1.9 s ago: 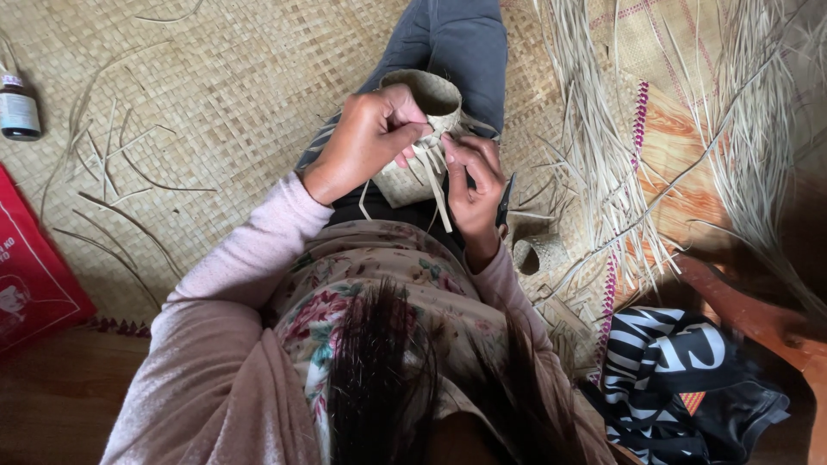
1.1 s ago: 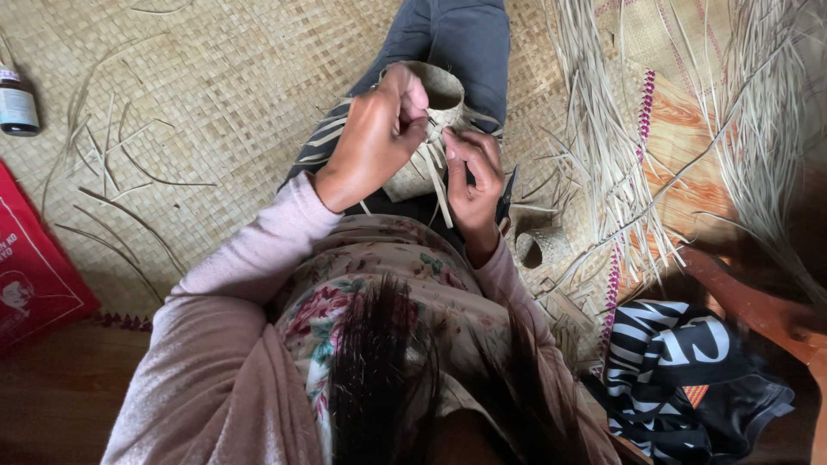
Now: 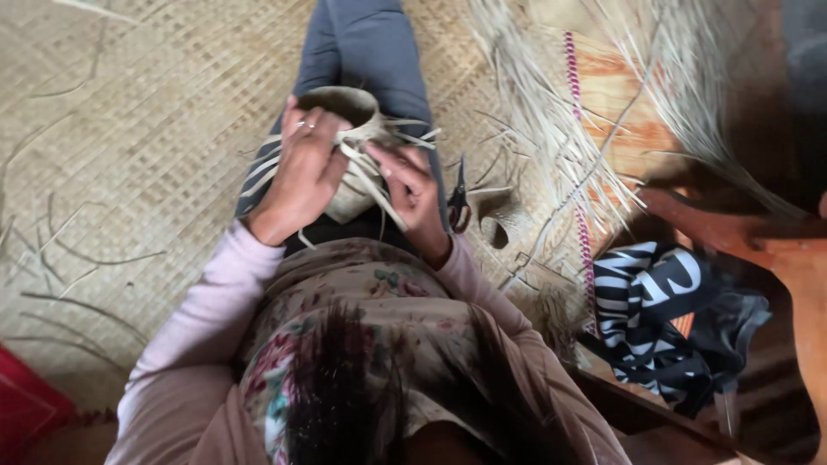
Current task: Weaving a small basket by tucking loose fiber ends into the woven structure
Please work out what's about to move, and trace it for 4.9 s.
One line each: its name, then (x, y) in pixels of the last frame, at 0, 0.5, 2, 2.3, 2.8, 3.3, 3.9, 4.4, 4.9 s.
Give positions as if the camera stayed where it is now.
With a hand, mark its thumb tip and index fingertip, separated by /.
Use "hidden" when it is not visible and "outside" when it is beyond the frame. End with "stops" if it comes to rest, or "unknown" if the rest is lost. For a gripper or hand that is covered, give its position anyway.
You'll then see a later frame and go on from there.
small woven straw basket: (346, 152) (341, 146) (322, 149) (323, 147) (319, 148) (330, 138) (332, 119) (313, 125) (306, 127)
thin black-handled weaving tool: hidden hidden (415, 175) (387, 173) (381, 171) (399, 164) (396, 161) (387, 162) (380, 157)
left hand: (351, 157)/(350, 131) (346, 144)/(344, 134) (314, 147)/(314, 152) (321, 158)/(316, 147) (321, 156)/(308, 147) (334, 154)/(322, 155) (322, 137)/(320, 133) (309, 142)/(302, 135) (310, 149)/(301, 141)
right hand: (383, 167)/(366, 146) (391, 167)/(366, 144) (388, 169)/(390, 175) (360, 169)/(362, 169) (356, 165)/(358, 171) (377, 158)/(372, 158) (371, 153)/(366, 152) (362, 156)/(358, 156) (361, 155)/(357, 149)

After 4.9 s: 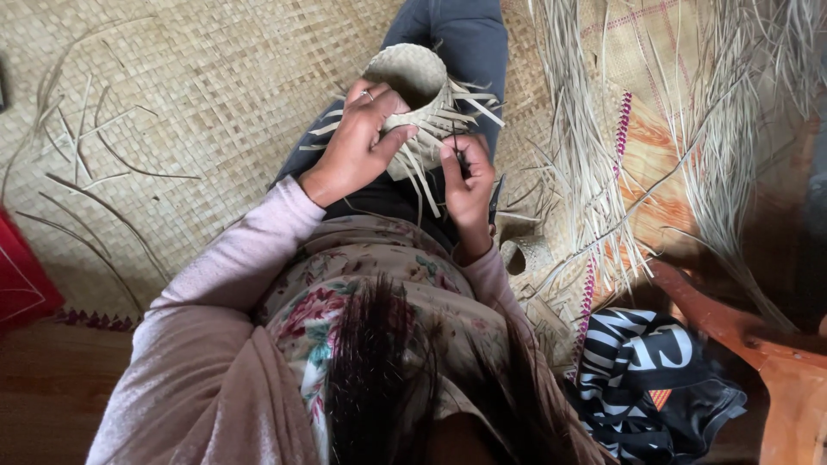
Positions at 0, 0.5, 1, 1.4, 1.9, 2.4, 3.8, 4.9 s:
thin black-handled weaving tool: (461, 160) (511, 164) hidden hidden hidden hidden hidden (463, 170)
left hand: (408, 132)/(404, 122) (400, 119)/(396, 117) (401, 127)/(403, 123) (403, 128)/(405, 126) (392, 123)/(409, 100) (407, 133)/(400, 124) (404, 133)/(403, 136) (428, 131)/(413, 134)
right hand: (444, 153)/(443, 146) (496, 148)/(500, 151) (449, 160)/(430, 131) (437, 150)/(428, 130) (435, 146)/(431, 129) (439, 144)/(428, 133) (434, 150)/(430, 138) (438, 149)/(436, 139)

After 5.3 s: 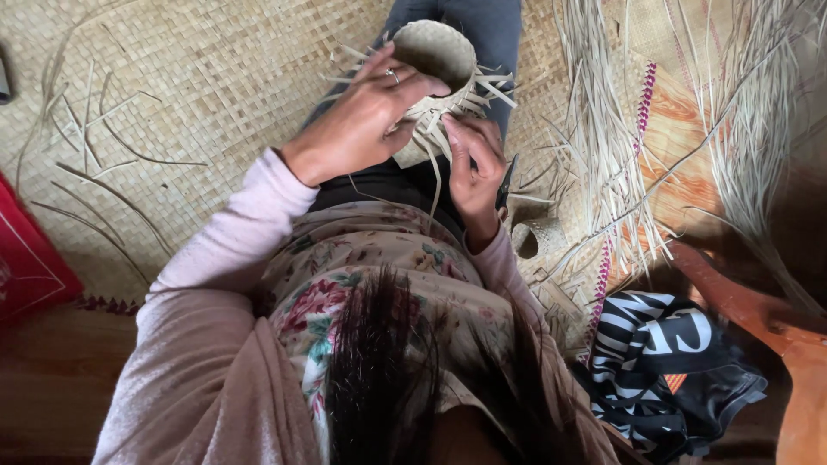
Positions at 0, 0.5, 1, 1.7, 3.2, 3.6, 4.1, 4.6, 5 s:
thin black-handled weaving tool: (472, 163) (472, 164) hidden hidden (469, 142) (496, 126) (534, 104) (525, 88) (510, 124)
left hand: (400, 120)/(442, 89) (426, 127)/(435, 100) (417, 117)/(430, 95) (431, 107)/(421, 101) (413, 113)/(419, 101) (425, 120)/(421, 104) (424, 124)/(428, 107) (426, 130)/(426, 124) (430, 137)/(434, 119)
right hand: (449, 135)/(442, 118) (452, 139)/(446, 120) (462, 147)/(448, 119) (471, 152)/(464, 126) (444, 133)/(448, 128) (467, 112)/(460, 100) (465, 101)/(465, 99) (459, 101)/(478, 124) (431, 121)/(462, 132)

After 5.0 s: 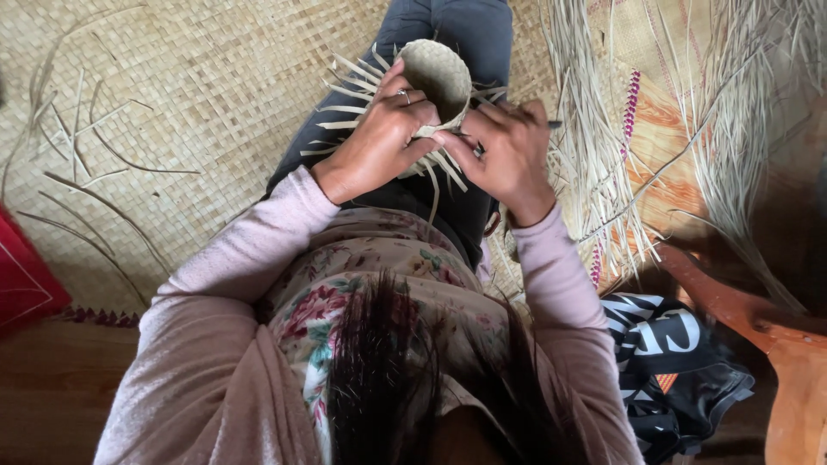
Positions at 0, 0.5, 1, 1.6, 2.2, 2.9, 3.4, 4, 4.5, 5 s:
thin black-handled weaving tool: (510, 129) (524, 113) (513, 128) (487, 139) (459, 149) (452, 158) (455, 157) (476, 147) hidden hidden
left hand: (431, 143)/(435, 125) (429, 137)/(429, 121) (430, 135)/(432, 124) (424, 120)/(432, 101) (407, 109)/(407, 113) (408, 115)/(408, 111) (419, 116)/(418, 108) (428, 103)/(424, 106) (407, 76)/(406, 94) (418, 88)/(404, 104)
right hand: (432, 128)/(463, 138) (446, 115)/(465, 124) (434, 125)/(463, 133) (449, 141)/(453, 139) (438, 145)/(439, 146) (431, 150)/(443, 161) (433, 152)/(440, 161) (461, 136)/(459, 144) (455, 141)/(436, 115) (452, 133)/(437, 105)

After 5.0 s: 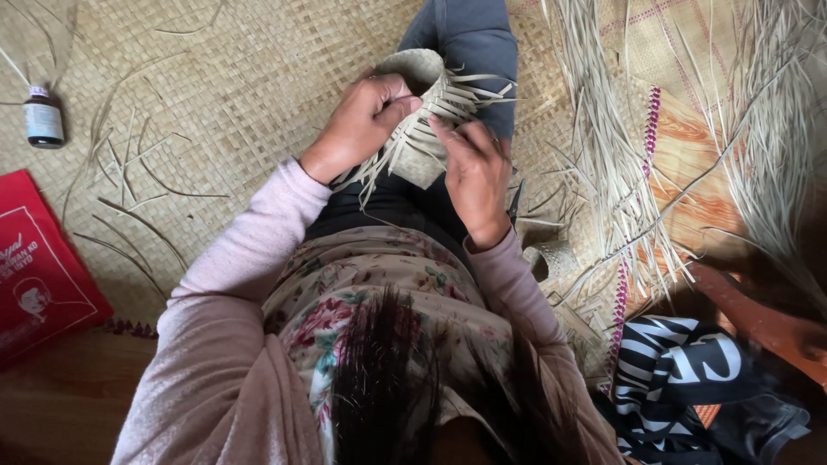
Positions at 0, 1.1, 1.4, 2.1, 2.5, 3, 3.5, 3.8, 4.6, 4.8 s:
left hand: (414, 103)/(401, 118) (425, 145)/(432, 134) (410, 126)/(427, 116) (431, 144)/(435, 139) (397, 126)/(397, 129) (406, 127)/(401, 131) (404, 123)/(403, 126) stops
right hand: (448, 144)/(431, 117) (442, 144)/(440, 134) (440, 135)/(435, 131) (443, 137)/(437, 137) (439, 136)/(431, 133) (438, 137)/(432, 133) (441, 136)/(436, 132) (439, 130)/(433, 127) (435, 131)/(431, 128) (434, 137)/(435, 129)

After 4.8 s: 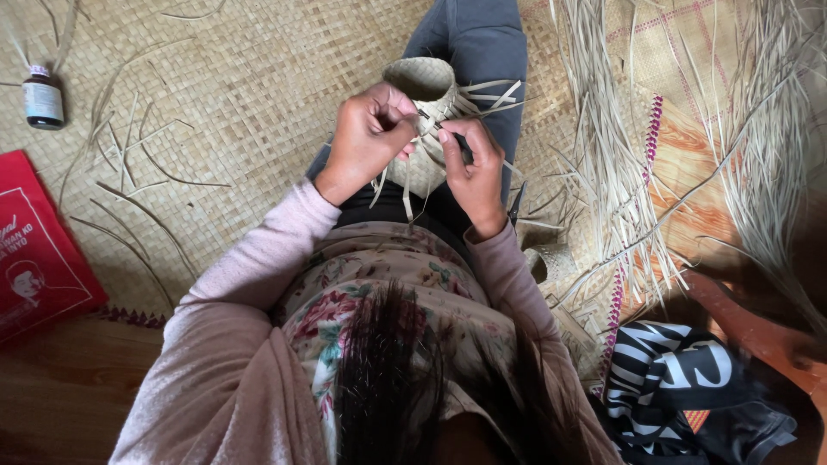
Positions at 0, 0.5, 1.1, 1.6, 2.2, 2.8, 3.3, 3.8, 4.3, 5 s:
small woven straw basket: (421, 124) (421, 125) (429, 127) (435, 126) (435, 131) (433, 131) (432, 136) stops
thin black-handled weaving tool: (461, 145) (463, 146) (471, 163) (477, 169) hidden hidden (472, 164) (473, 163) (473, 161) (472, 156)
left hand: (411, 125)/(411, 121) (414, 124)/(415, 124) (410, 120)/(416, 107) (431, 134)/(443, 94) (422, 127)/(427, 112) (428, 130)/(438, 107) (425, 145)/(450, 127) (423, 140)/(447, 120) (431, 151)/(441, 131) (420, 144)/(438, 139)
right hand: (442, 136)/(443, 128) (442, 138)/(444, 130) (453, 143)/(446, 124) (462, 145)/(454, 126) (463, 161)/(450, 129) (471, 177)/(453, 139) (442, 156)/(452, 141) (438, 158)/(434, 143) (446, 160)/(451, 158) (454, 154)/(456, 152)

